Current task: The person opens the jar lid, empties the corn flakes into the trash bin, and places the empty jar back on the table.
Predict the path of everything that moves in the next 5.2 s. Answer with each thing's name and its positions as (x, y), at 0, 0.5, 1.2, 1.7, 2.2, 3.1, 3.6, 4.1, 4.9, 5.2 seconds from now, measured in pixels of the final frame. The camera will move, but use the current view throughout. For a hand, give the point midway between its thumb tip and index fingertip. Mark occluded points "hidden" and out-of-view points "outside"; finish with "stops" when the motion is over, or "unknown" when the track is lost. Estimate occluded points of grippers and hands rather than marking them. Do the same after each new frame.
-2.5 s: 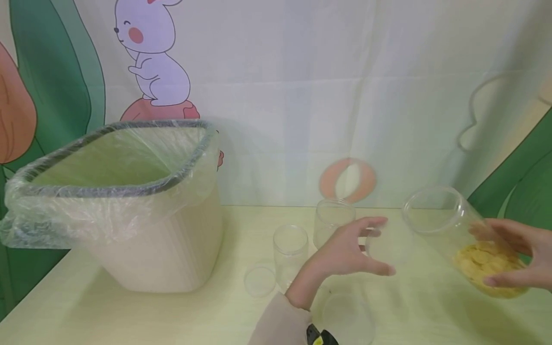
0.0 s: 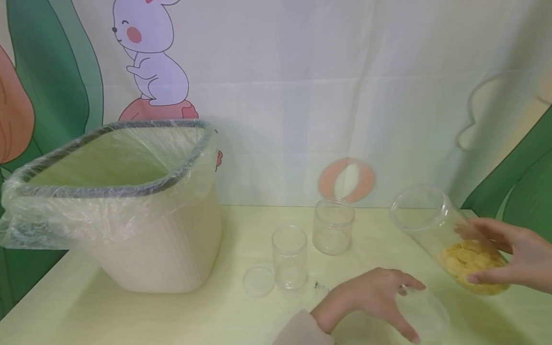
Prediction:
tall clear plastic jar: (449, 239) (448, 238) (447, 239) (446, 240) (445, 241) (448, 239) (445, 232) (442, 225) (427, 221) (420, 220)
clear round jar lid: (423, 316) (423, 327) (419, 333) (419, 337) (417, 339) (414, 339) stops
left hand: (410, 299) (412, 312) (412, 323) (410, 327) (410, 328) unknown
right hand: (447, 243) (448, 244) (445, 243) (444, 244) (443, 245) (447, 244) (443, 237) (439, 232) (425, 229) (420, 228)

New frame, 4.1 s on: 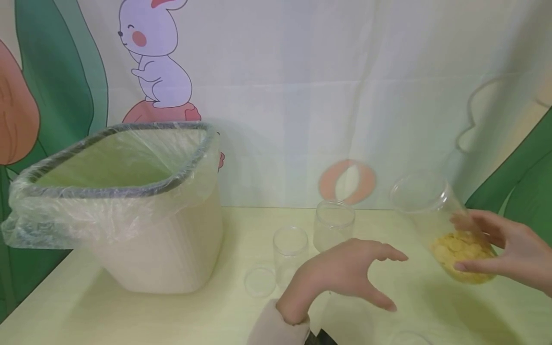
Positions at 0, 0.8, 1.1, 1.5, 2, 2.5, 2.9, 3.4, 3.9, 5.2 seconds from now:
tall clear plastic jar: (442, 227) (427, 223) (420, 222) (416, 219) (398, 213) (374, 202) (351, 191) (322, 186) (290, 180) (237, 149)
left hand: (391, 273) (361, 239) (346, 225) (328, 208) (291, 190) (239, 183) (201, 182) (157, 180) (105, 178) (53, 180)
right hand: (440, 234) (426, 231) (421, 230) (418, 228) (401, 223) (379, 213) (358, 206) (335, 200) (305, 198) (262, 163)

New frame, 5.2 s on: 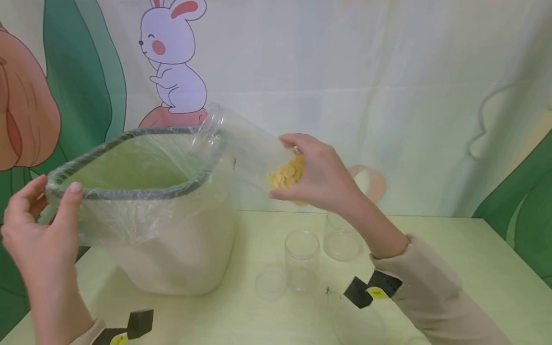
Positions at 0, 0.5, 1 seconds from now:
tall clear plastic jar: (252, 153) (244, 144) (233, 134)
right hand: (276, 167) (268, 154) (262, 144)

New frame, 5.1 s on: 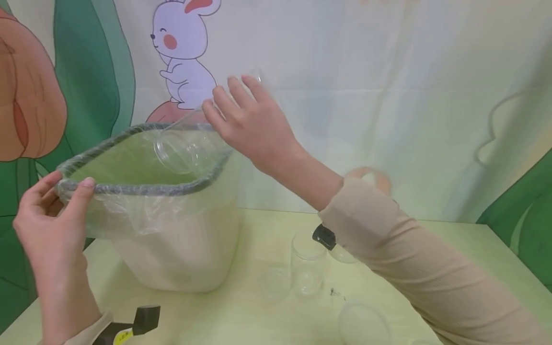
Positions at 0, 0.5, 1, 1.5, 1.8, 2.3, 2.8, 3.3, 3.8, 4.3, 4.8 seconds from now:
tall clear plastic jar: (213, 125) (226, 119) (247, 120) (270, 119) (289, 119) (314, 126) (332, 148) (351, 165) (370, 180) (393, 195) (408, 206)
right hand: (233, 114) (245, 109) (277, 112) (296, 125) (311, 128) (337, 137) (354, 159) (371, 177) (387, 191) (405, 207) (415, 219)

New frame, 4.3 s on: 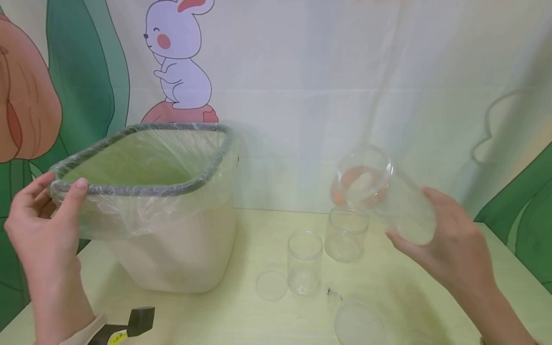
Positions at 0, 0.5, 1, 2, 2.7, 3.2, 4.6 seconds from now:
tall clear plastic jar: (387, 195) (403, 205) (428, 205) (441, 211) (443, 227) (434, 247) (427, 264)
right hand: (398, 207) (409, 218) (423, 223) (422, 225) (423, 238) (419, 252) (416, 268)

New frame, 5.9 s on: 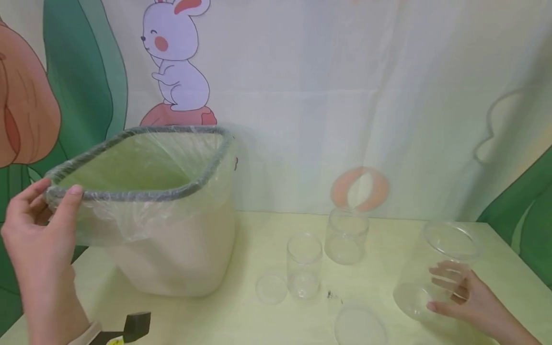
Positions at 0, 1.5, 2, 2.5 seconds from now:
right hand: (420, 272) (474, 214) (459, 199) unknown

